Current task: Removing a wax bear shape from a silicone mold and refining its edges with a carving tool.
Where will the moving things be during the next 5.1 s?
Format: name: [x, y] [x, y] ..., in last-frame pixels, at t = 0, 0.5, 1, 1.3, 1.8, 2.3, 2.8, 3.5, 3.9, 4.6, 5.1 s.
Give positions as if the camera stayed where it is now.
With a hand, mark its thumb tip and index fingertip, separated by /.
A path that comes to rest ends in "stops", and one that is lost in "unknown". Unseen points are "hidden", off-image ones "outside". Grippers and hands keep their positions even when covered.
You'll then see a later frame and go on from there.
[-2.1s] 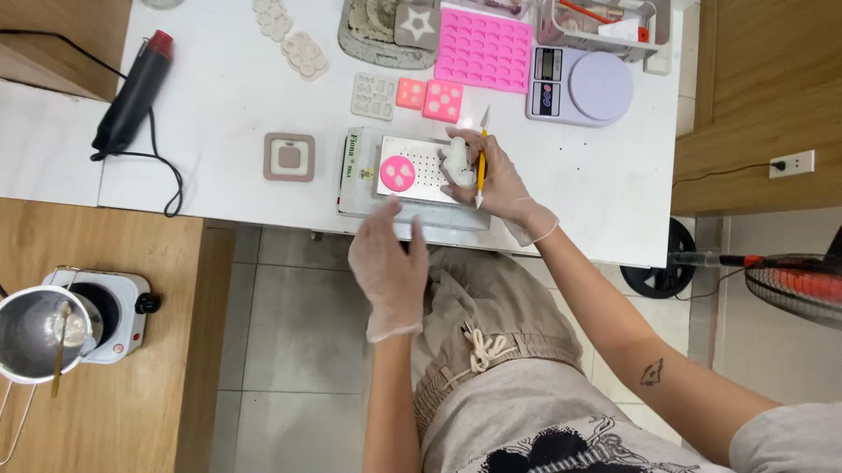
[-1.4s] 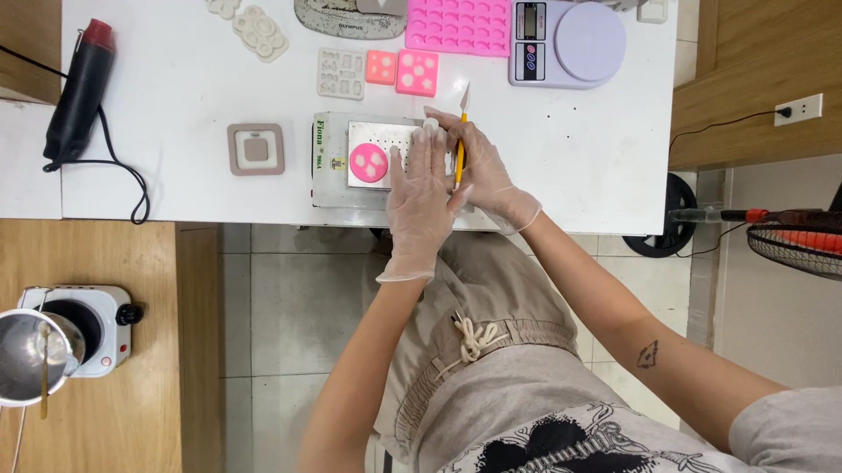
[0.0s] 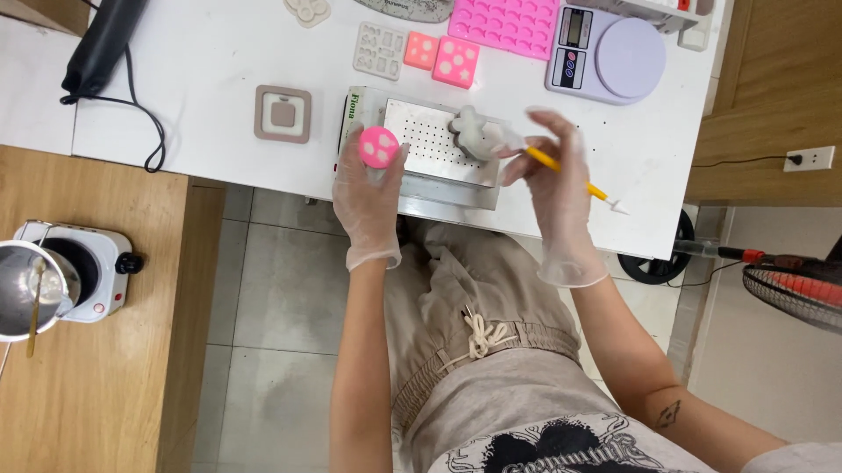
round pink silicone mold: [378, 146] [130, 327] [11, 411] outside outside outside outside [10, 393] [18, 383] outside outside
yellow carving tool with white tips: [563, 172] [434, 206] [207, 286] [15, 323] [17, 338] outside outside [5, 353] [29, 325] outside [2, 336]
left hand: [408, 151]/[361, 126] [146, 297]/[111, 321] [51, 377]/outside outside outside outside outside/[3, 368] [15, 371]/[17, 365] [12, 387]/[17, 364] outside/[1, 373] outside
right hand: [571, 124]/[537, 111] [417, 178]/[382, 176] [172, 308]/[169, 306] outside/[3, 346] outside/[11, 357] outside outside outside [1, 354]/[22, 341] outside/[0, 349] outside/[5, 354]

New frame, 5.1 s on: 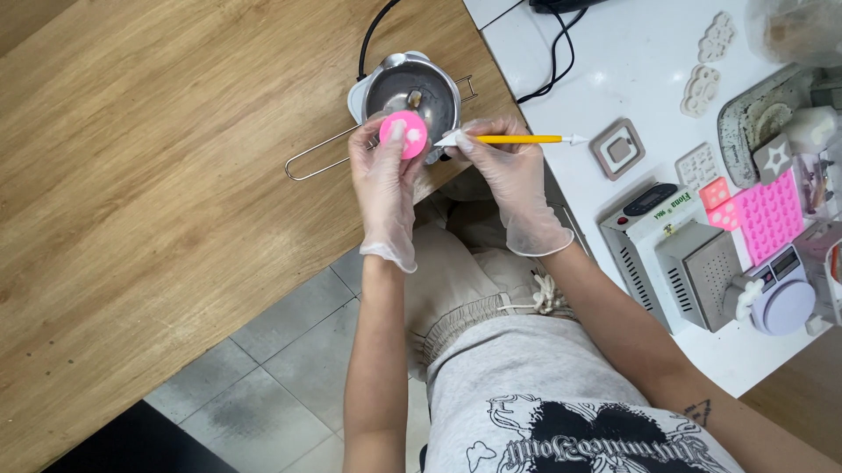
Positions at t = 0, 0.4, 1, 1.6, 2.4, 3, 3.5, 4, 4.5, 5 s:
round pink silicone mold: [403, 134] [413, 127] [417, 131] [417, 132] [410, 127] [414, 131] stops
yellow carving tool with white tips: [510, 139] [501, 147] [503, 144] [497, 142] [500, 154] [503, 145] [506, 139] [488, 135] [488, 121] [493, 116]
left hand: [393, 123]/[375, 117] [406, 118]/[390, 112] [410, 123]/[394, 108] [411, 125]/[395, 110] [401, 122]/[380, 107] [405, 127]/[389, 109] [412, 128]/[390, 108] [423, 144]/[393, 117] [424, 137]/[391, 102] [430, 133]/[407, 100]
right hand: [460, 138]/[476, 139] [445, 136]/[464, 138] [439, 130]/[462, 136] [438, 123]/[460, 132] [453, 131]/[467, 141] [452, 120]/[464, 130] [458, 117]/[472, 128] [430, 125]/[449, 130] [427, 117]/[449, 120] [434, 113]/[455, 113]

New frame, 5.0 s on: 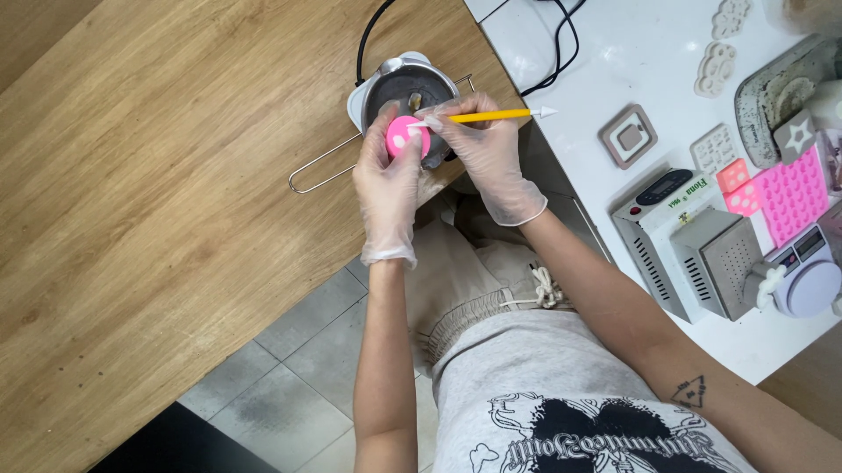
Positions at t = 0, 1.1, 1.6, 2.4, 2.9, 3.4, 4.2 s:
round pink silicone mold: [408, 138] [406, 143] [405, 135] [590, 212] [678, 308] [664, 311] [690, 301]
yellow carving tool with white tips: [482, 117] [490, 123] [474, 149] [703, 335] [753, 340] [750, 354] [787, 294]
left hand: [418, 139]/[393, 107] [431, 161]/[378, 117] [416, 154]/[400, 100] [595, 245]/[604, 192] [674, 336]/[696, 295] [660, 327]/[687, 296] [599, 309]/[599, 268]
right hand: [420, 119]/[442, 117] [444, 114]/[461, 124] [461, 135]/[477, 137] [730, 341]/[731, 333] [779, 338]/[780, 334] [779, 352]/[774, 335] [791, 302]/[796, 303]

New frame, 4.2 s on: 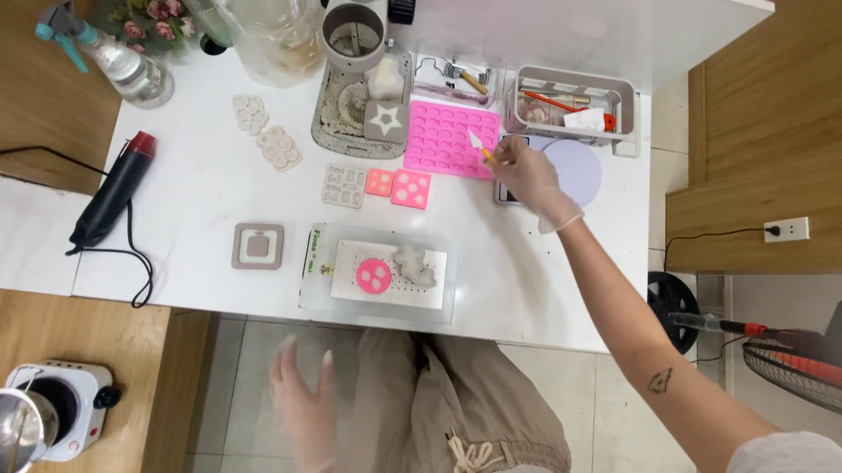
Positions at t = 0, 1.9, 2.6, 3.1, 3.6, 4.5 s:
round pink silicone mold: [374, 276] [374, 276] [374, 276] [374, 276] [357, 307] [483, 253]
yellow carving tool with white tips: [488, 156] [445, 104] stops
small grey figure-shaped mold: [414, 265] [414, 265] [421, 282] [442, 228] [437, 227] [440, 220]
right hand: [488, 165]/[499, 157] [440, 292]/[442, 234] [406, 306]/[428, 258] [426, 244]/[444, 217] [434, 248]/[452, 219] [490, 260]/[494, 260]

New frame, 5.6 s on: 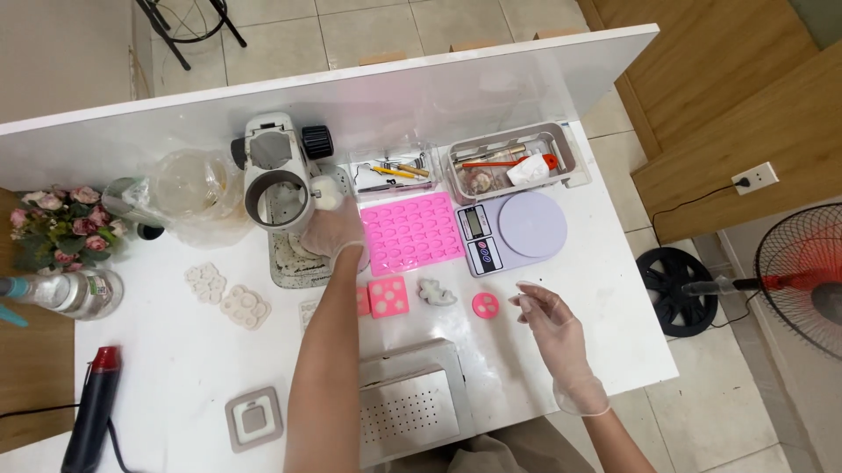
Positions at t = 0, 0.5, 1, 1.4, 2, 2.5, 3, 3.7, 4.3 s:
large translucent mold with white wax: [326, 194] [484, 353] [427, 450] outside outside outside outside outside outside
left hand: [348, 200]/[327, 216] [508, 375]/[455, 336] [427, 452]/[391, 406] [403, 472]/[384, 452] outside outside outside/[401, 467] outside outside
right hand: [520, 303]/[518, 286] [469, 321]/[479, 288] [432, 415]/[425, 372] outside/[419, 394] [438, 463]/[421, 450] [448, 444]/[422, 449] [448, 441]/[420, 430] [451, 451]/[441, 467] [462, 424]/[458, 457]

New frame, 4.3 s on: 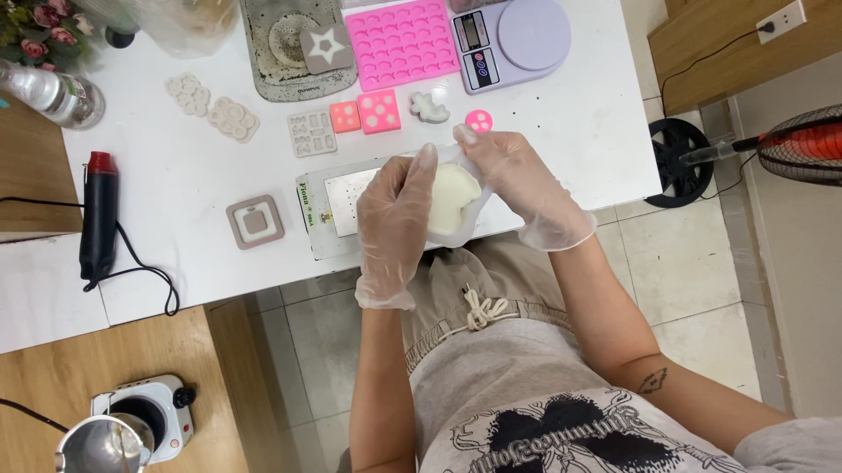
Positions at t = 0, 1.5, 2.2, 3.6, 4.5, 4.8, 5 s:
large translucent mold with white wax: [450, 197] [415, 97] [400, 67] [423, 158] [426, 160] [434, 177] [420, 158]
left hand: [430, 148]/[439, 181] [420, 118]/[410, 114] [404, 90]/[356, 63] [430, 151]/[405, 145] [416, 142]/[392, 141] [445, 167]/[420, 128] [406, 148]/[397, 134]
right hand: [467, 130]/[461, 171] [443, 127]/[443, 137] [438, 97]/[444, 77] [433, 146]/[442, 134] [453, 130]/[447, 161] [445, 126]/[431, 137] [431, 121]/[435, 110]

